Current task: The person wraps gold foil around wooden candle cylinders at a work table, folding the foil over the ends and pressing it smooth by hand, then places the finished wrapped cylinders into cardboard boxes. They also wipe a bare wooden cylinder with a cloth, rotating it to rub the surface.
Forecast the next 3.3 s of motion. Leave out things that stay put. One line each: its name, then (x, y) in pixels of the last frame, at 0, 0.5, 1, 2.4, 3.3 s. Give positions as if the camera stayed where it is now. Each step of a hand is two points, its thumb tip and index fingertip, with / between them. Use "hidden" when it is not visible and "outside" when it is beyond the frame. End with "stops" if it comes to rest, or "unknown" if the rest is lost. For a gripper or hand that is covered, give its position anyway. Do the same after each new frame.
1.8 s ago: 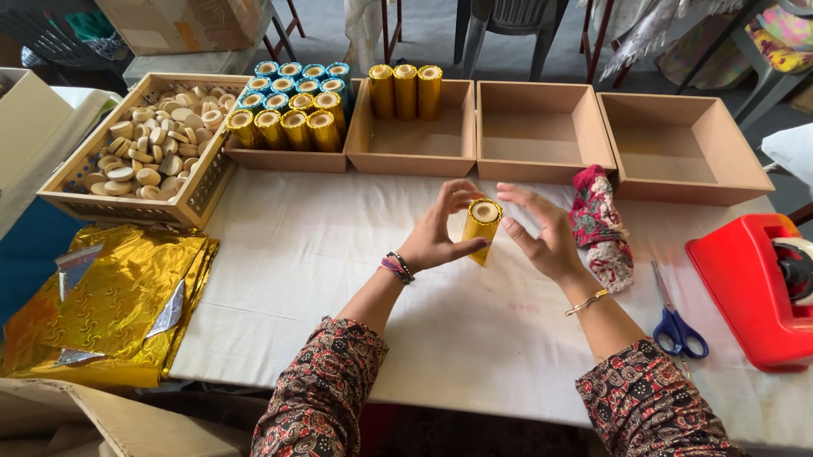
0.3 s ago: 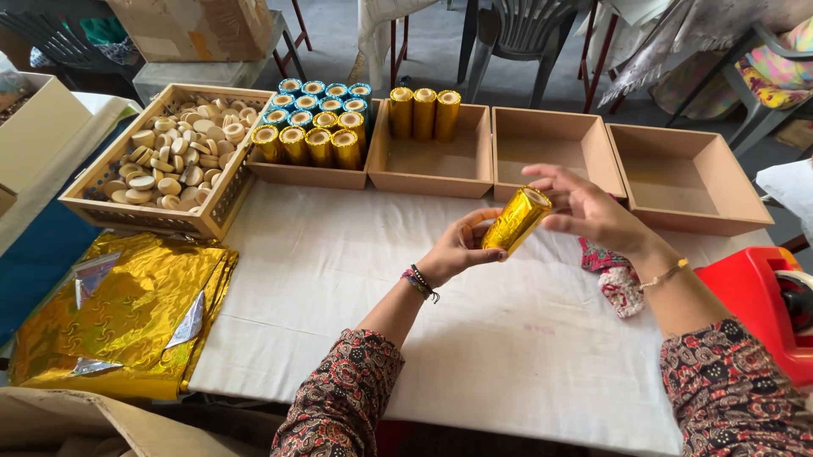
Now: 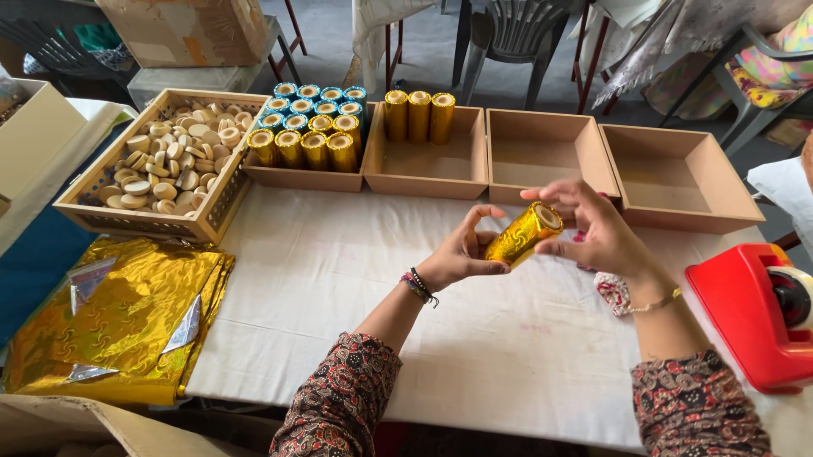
gold foil-wrapped cylinder: (523, 235) (529, 238) (515, 248) (462, 108) (468, 125)
left hand: (505, 269)/(505, 215) (500, 254)/(516, 218) (508, 260)/(519, 233) (488, 235)/(479, 208) (497, 227)/(496, 215)
right hand: (541, 251)/(540, 198) (542, 253)/(545, 225) (525, 261)/(529, 235) (457, 110)/(469, 98) (561, 228)/(568, 211)

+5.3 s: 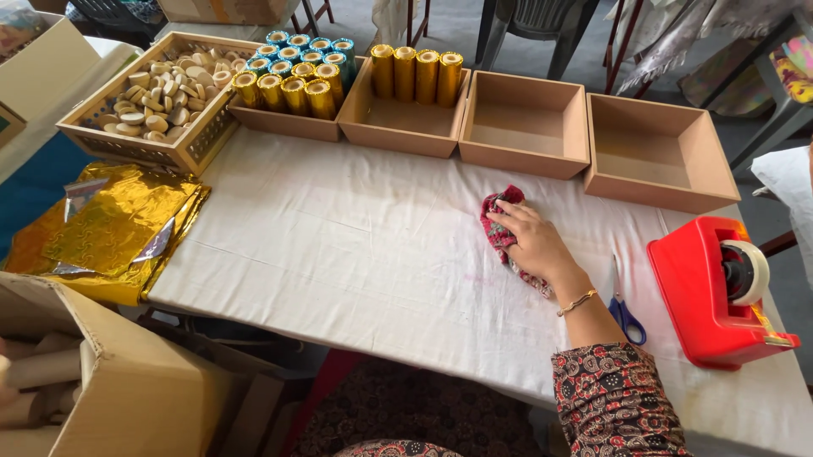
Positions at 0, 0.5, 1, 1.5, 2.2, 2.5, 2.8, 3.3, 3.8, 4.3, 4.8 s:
red patterned cloth: (508, 237) (514, 234) (507, 207) (484, 208) (492, 213) (483, 214) (484, 208) (485, 212) (479, 218) (490, 214) (487, 217)
bare wooden cylinder: hidden (264, 285) (441, 190) (449, 194) (454, 193) (450, 194) (454, 188) (452, 205) stops
right hand: (514, 246)/(490, 215) (523, 238)/(504, 212) (510, 221)/(504, 185) (455, 202)/(469, 188) (469, 186)/(489, 193) (468, 182)/(479, 164) (458, 187)/(479, 163) (453, 192)/(471, 178) (451, 207)/(464, 181) (459, 195)/(469, 174) (458, 194)/(466, 178)

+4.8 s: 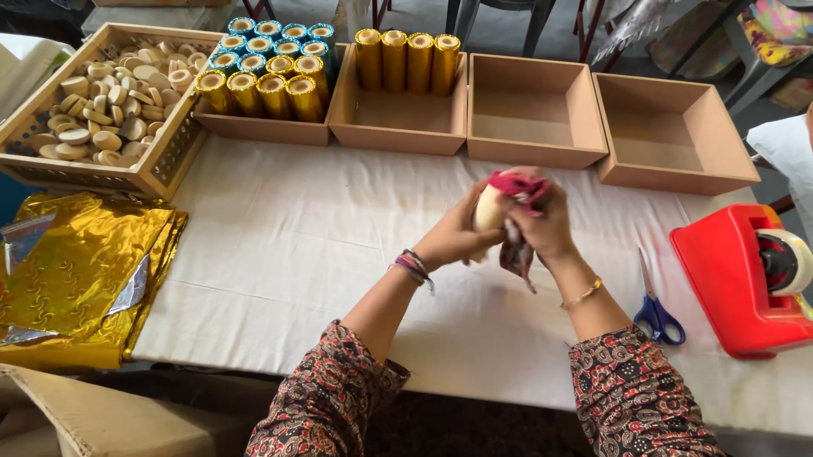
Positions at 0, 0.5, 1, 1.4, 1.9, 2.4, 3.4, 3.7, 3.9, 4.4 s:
red patterned cloth: (518, 213) (514, 212) (513, 216) (520, 205) (524, 205) (521, 210) (529, 207) (532, 207) (542, 208) (545, 209)
bare wooden cylinder: (489, 213) (480, 213) (478, 215) (484, 210) (492, 203) (496, 216) (506, 222) (508, 221) (512, 219) (509, 226)
left hand: (499, 236)/(493, 177) (589, 417)/(605, 387) outside (526, 223)/(516, 161) (499, 230)/(495, 178) (504, 244)/(497, 186) (514, 250)/(503, 182) (517, 252)/(508, 191) (521, 245)/(514, 189) (521, 241)/(522, 198)
right hand: (500, 196)/(506, 176) (497, 184)/(502, 174) (494, 183)/(499, 175) (507, 182)/(512, 179) (507, 195)/(516, 169) (504, 194)/(516, 173) (505, 194)/(519, 182) (511, 191)/(523, 181) (520, 190)/(532, 181) (529, 189)/(533, 179)

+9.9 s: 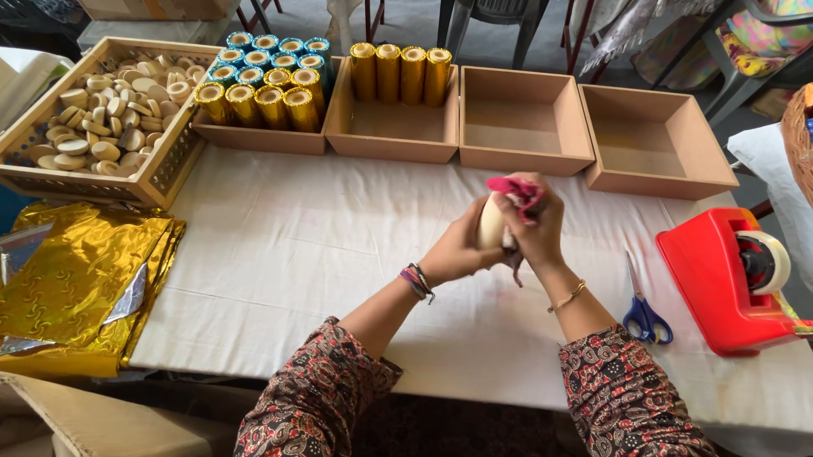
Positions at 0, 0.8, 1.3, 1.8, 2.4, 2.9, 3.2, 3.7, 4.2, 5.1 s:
red patterned cloth: (516, 206) (512, 209) (540, 205) (529, 210) (514, 207) (511, 209) (514, 213) (507, 210) (510, 215) (533, 209)
left hand: (507, 253)/(493, 200) (507, 255)/(493, 196) (514, 253)/(502, 187) (505, 253)/(501, 202) (502, 258)/(487, 197) (502, 254)/(485, 196) (500, 252)/(497, 191) (485, 234)/(479, 185) (495, 230)/(489, 187) (503, 232)/(508, 192)
right hand: (492, 196)/(504, 185) (490, 199)/(504, 188) (521, 190)/(526, 180) (511, 198)/(512, 188) (497, 192)/(503, 189) (491, 196)/(501, 189) (491, 215)/(505, 174) (486, 210)/(501, 179) (490, 200)/(498, 200) (521, 199)/(531, 182)

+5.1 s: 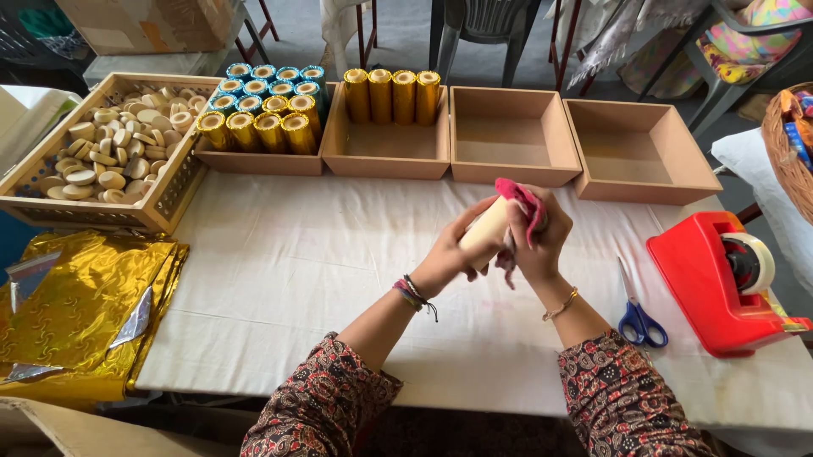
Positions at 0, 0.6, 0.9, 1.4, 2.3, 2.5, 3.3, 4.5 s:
red patterned cloth: (522, 215) (514, 215) (520, 217) (509, 217) (504, 217) (522, 214) (506, 221) (497, 224)
left hand: (495, 239)/(498, 199) (499, 254)/(490, 202) (505, 265)/(495, 209) (501, 259)/(488, 207) (496, 261)/(484, 209) (502, 257)/(504, 227) (504, 265)/(488, 214) (496, 269)/(482, 216)
right hand: (510, 206)/(520, 189) (504, 198)/(512, 196) (507, 203)/(516, 194) (492, 208)/(507, 194) (486, 210)/(499, 197) (506, 212)/(517, 190) (488, 212)/(495, 204) (483, 215)/(489, 208)

